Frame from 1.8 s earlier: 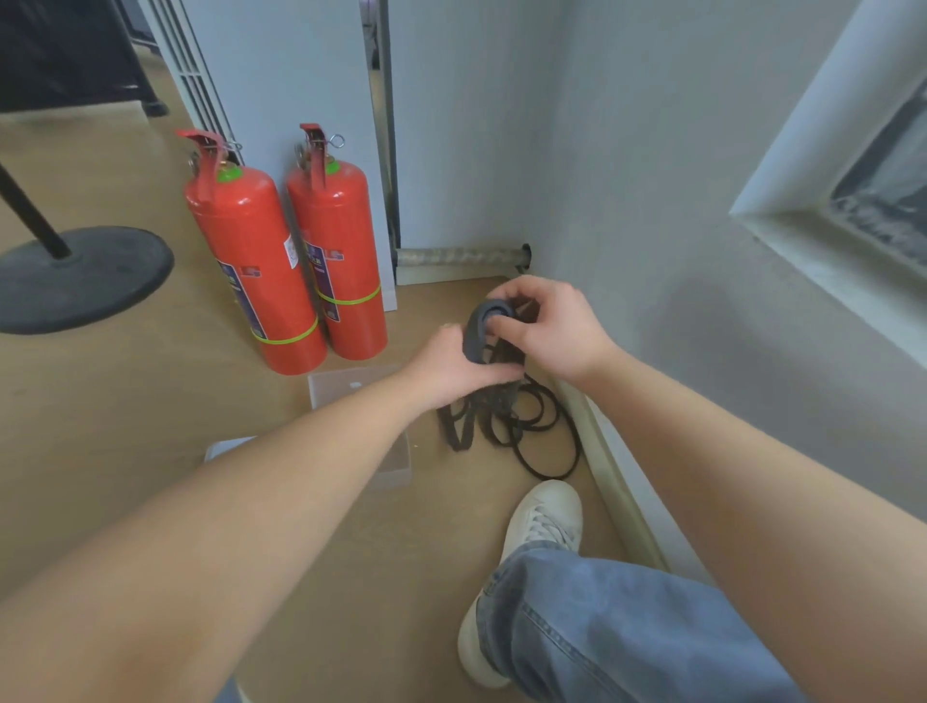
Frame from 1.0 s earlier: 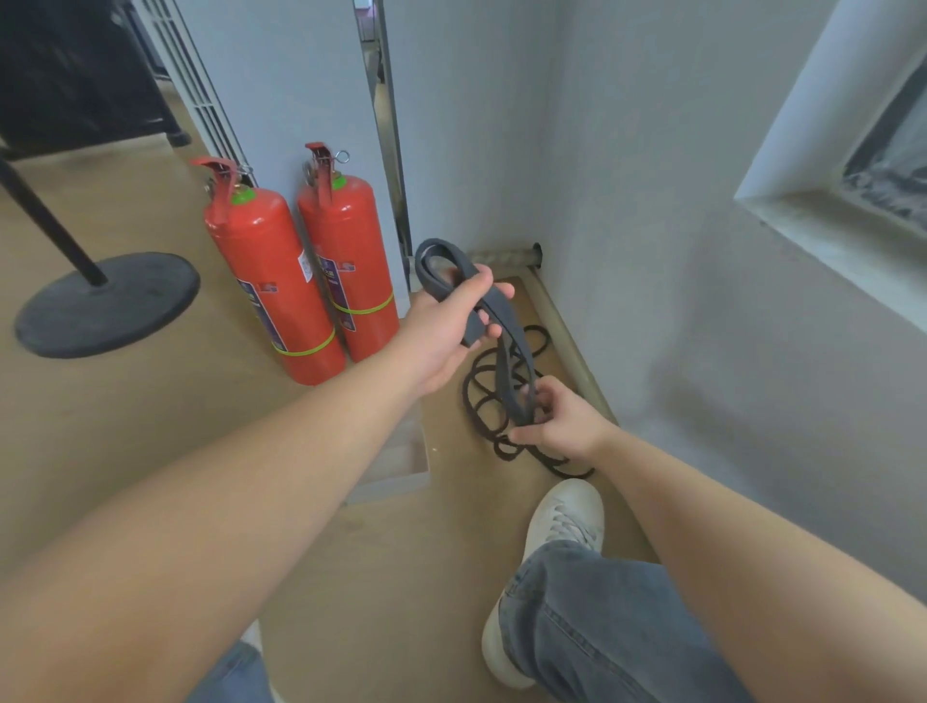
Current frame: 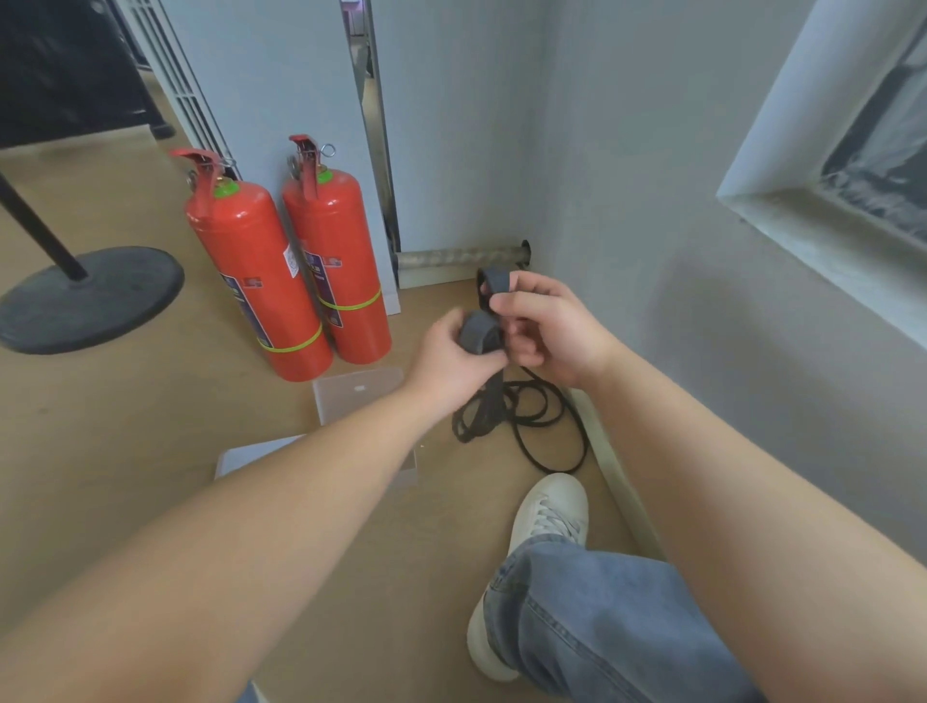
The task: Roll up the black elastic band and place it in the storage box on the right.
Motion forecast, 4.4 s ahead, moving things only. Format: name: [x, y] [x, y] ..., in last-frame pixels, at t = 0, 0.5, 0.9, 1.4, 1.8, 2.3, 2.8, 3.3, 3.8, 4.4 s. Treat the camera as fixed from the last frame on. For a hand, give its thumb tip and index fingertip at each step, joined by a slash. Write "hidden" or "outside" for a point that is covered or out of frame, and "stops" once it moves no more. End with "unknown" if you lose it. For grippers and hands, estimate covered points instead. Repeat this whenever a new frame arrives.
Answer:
wide black elastic band: [488, 341] [486, 327] [487, 361] [499, 406] [487, 431] [488, 445] [497, 431] [482, 430] [493, 434] [477, 432]
left hand: [513, 347]/[494, 325] [489, 286]/[476, 281] [477, 342]/[455, 323] [508, 346]/[497, 332] [472, 339]/[470, 341] [465, 346]/[476, 334] [467, 365]/[469, 345] [454, 341]/[456, 320] [448, 346]/[448, 341] [422, 351]/[414, 349]
right hand: [492, 307]/[504, 305] [500, 441]/[504, 429] [558, 355]/[545, 334] [496, 388]/[475, 357] [528, 389]/[502, 339] [497, 359]/[487, 357] [482, 361]/[483, 346] [456, 365]/[481, 362] [458, 362]/[451, 345] [437, 366]/[431, 345]

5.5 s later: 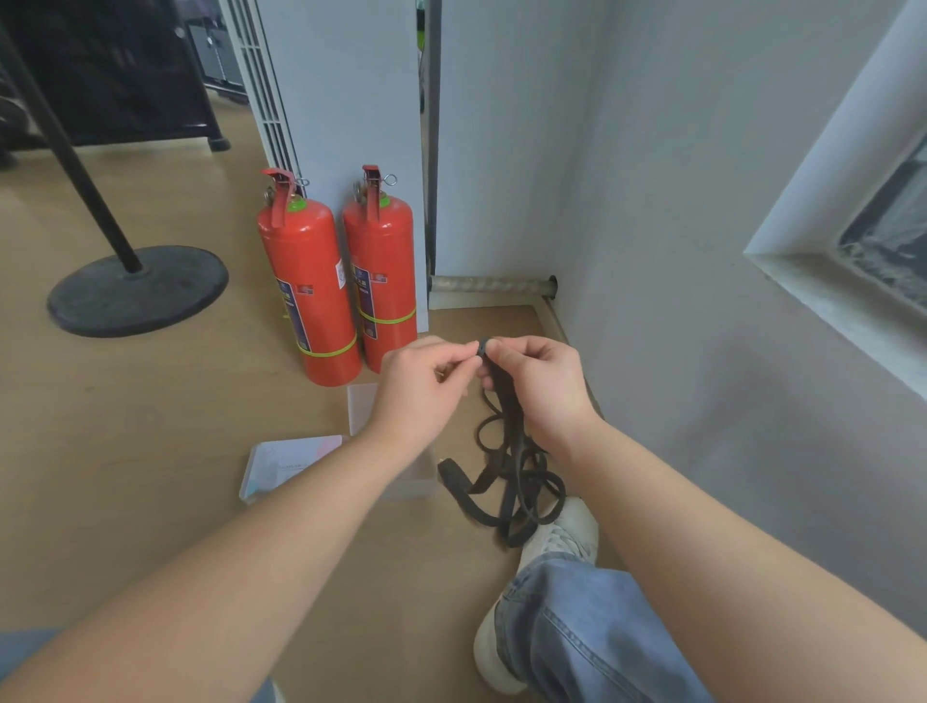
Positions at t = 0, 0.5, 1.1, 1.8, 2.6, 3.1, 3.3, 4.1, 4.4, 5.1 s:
wide black elastic band: [513, 428] [523, 431] [527, 433] [535, 418] [507, 428] [525, 432] [510, 431] [524, 436] [506, 433] [515, 424]
left hand: [473, 360]/[475, 343] [477, 356]/[475, 340] [490, 372]/[495, 356] [501, 364]/[499, 333] [490, 374]/[468, 355] [492, 392]/[503, 360] [488, 382]/[486, 359] [478, 378]/[478, 359] [467, 358]/[470, 345] [469, 357]/[464, 335]
right hand: [495, 347]/[485, 355] [492, 343]/[477, 361] [486, 360]/[488, 362] [499, 349]/[503, 348] [482, 357]/[479, 349] [490, 374]/[494, 353] [481, 360]/[476, 359] [481, 380]/[482, 358] [478, 370]/[485, 362] [478, 360]/[477, 334]

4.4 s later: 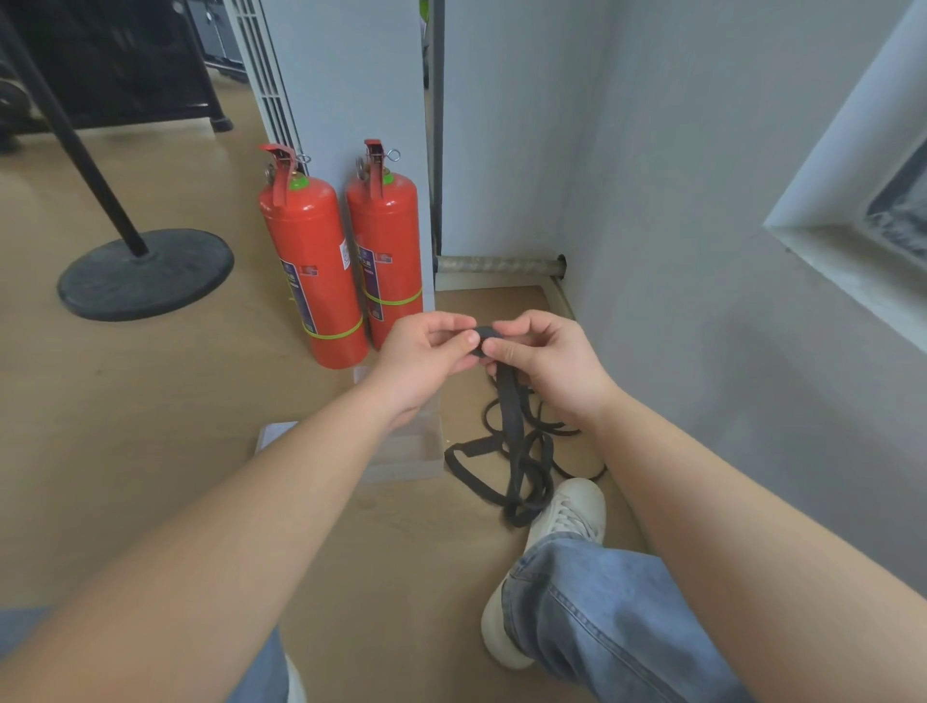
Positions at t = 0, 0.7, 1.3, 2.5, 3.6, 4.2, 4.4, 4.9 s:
wide black elastic band: [513, 413] [522, 403] [518, 398] [497, 384] [513, 374] [519, 360] [517, 371] [525, 369]
left hand: [473, 336]/[476, 324] [474, 336]/[469, 314] [484, 337]/[486, 320] [483, 332]/[483, 313] [485, 314]/[494, 298] [480, 284]/[492, 281] [477, 294]/[487, 288] [493, 308]/[493, 283]
right hand: [484, 349]/[491, 341] [484, 339]/[483, 312] [484, 337]/[484, 334] [488, 316]/[489, 303] [499, 307]/[497, 291] [513, 296]/[504, 271] [501, 306]/[500, 284] [501, 309]/[508, 298]

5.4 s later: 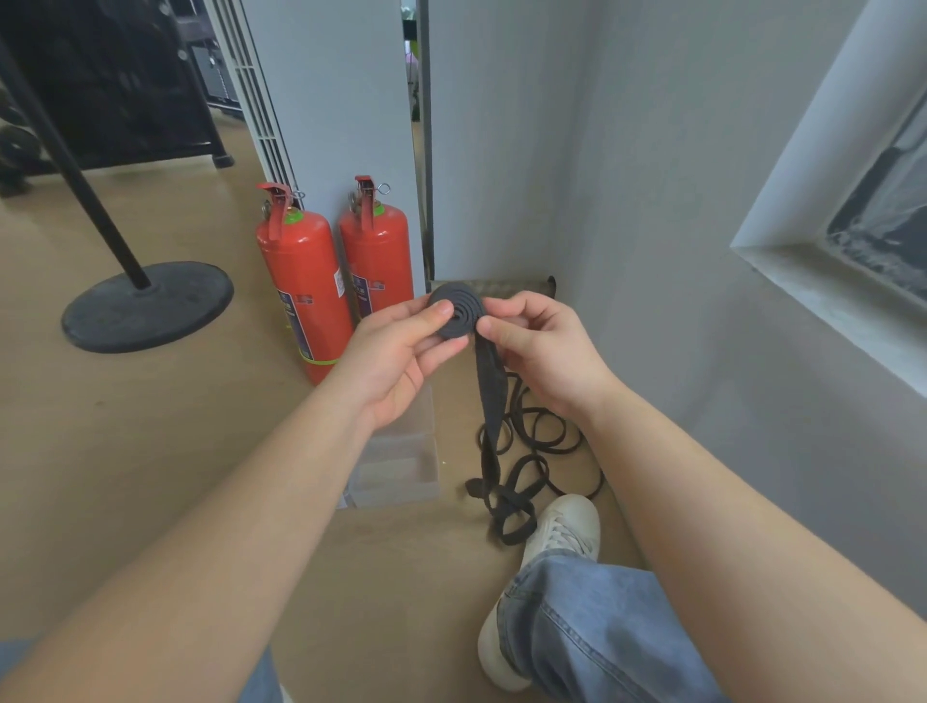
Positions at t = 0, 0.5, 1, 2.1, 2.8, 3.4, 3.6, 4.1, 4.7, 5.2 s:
wide black elastic band: [490, 370] [492, 373] [464, 332] [463, 357] [465, 356] [462, 349] [461, 356] [451, 332] [456, 343] [456, 359]
left hand: [450, 307]/[461, 297] [458, 322]/[452, 293] [452, 314]/[446, 288] [456, 344]/[455, 320] [460, 332]/[459, 321] [458, 320]/[464, 319] [465, 320]/[468, 315] [438, 303]/[454, 302] [455, 314]/[462, 317] [459, 331]/[464, 326]
right hand: [478, 325]/[480, 315] [480, 334]/[493, 326] [483, 332]/[484, 327] [472, 347]/[463, 322] [476, 338]/[468, 316] [477, 331]/[480, 312] [472, 338]/[474, 316] [469, 330]/[478, 318] [470, 331]/[473, 315] [469, 341]/[469, 325]

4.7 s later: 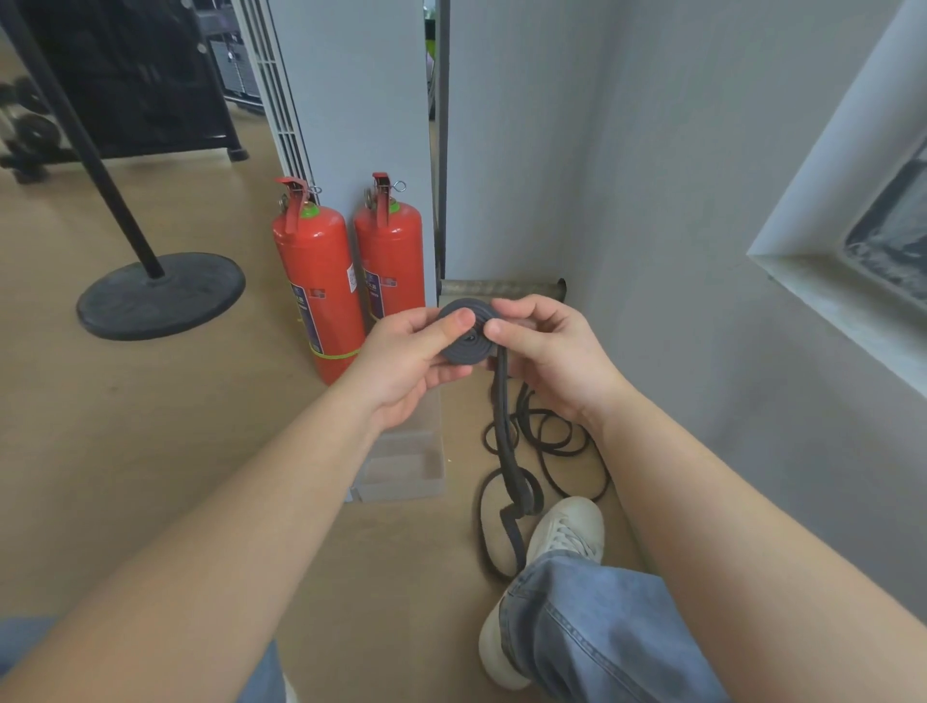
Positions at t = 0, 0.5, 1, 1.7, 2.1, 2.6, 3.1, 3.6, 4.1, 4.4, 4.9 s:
wide black elastic band: [471, 341] [470, 357] [470, 364] [467, 324] [465, 344] [471, 363] [473, 347] [479, 341] [473, 357] [469, 343] [473, 351]
left hand: [471, 312]/[477, 316] [474, 329]/[478, 325] [480, 336]/[478, 323] [452, 302]/[463, 292] [464, 313]/[471, 311] [476, 334]/[475, 325] [466, 323]/[466, 319] [470, 321]/[471, 320] [461, 321]/[470, 323] [452, 314]/[470, 317] [455, 316]/[468, 318]
right hand: [485, 330]/[489, 314] [484, 339]/[485, 324] [481, 345]/[490, 331] [487, 325]/[501, 322] [485, 333]/[495, 324] [483, 349]/[476, 327] [493, 335]/[491, 320] [497, 330]/[499, 309] [489, 338]/[490, 320] [496, 336]/[503, 330] [493, 332]/[494, 319]

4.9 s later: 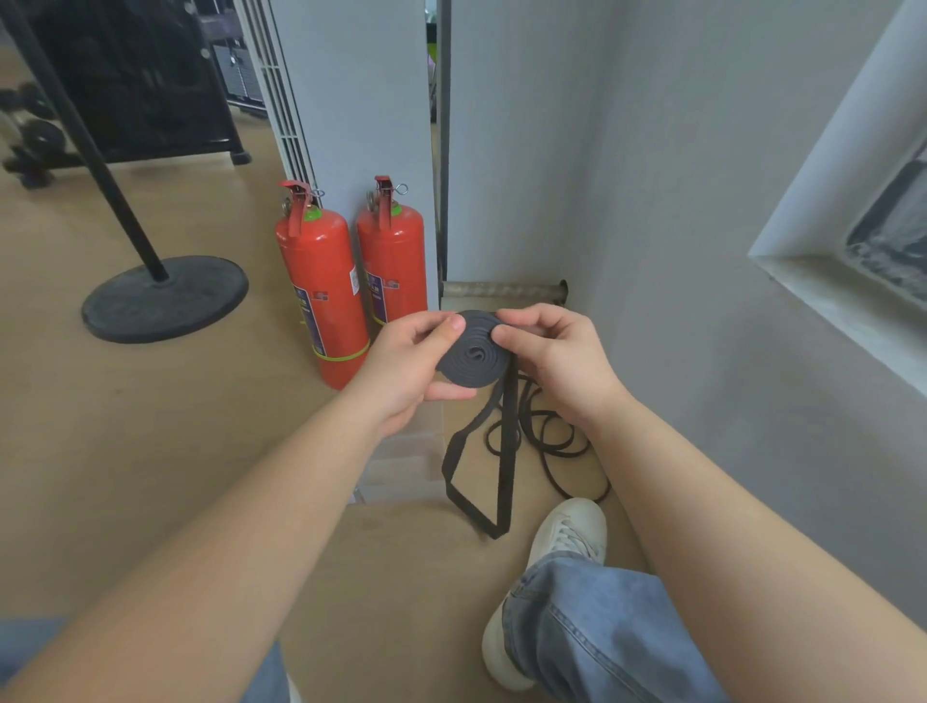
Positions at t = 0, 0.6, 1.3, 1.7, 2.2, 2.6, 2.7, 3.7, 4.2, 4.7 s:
wide black elastic band: [475, 352] [469, 358] [470, 354] [465, 366] [461, 378] [461, 350] [462, 352] [459, 377] [462, 353] [458, 350]
left hand: [458, 317]/[470, 320] [458, 320]/[466, 323] [457, 316]/[474, 325] [465, 323]/[477, 330] [467, 344]/[472, 340] [447, 314]/[460, 318] [447, 317]/[461, 322] [468, 340]/[474, 324] [446, 307]/[462, 317] [435, 304]/[452, 314]
right hand: [495, 333]/[497, 321] [482, 346]/[478, 316] [494, 341]/[498, 323] [483, 348]/[489, 331] [481, 363]/[483, 353] [490, 342]/[495, 329] [491, 342]/[498, 329] [480, 364]/[472, 347] [486, 347]/[476, 329] [495, 335]/[485, 316]

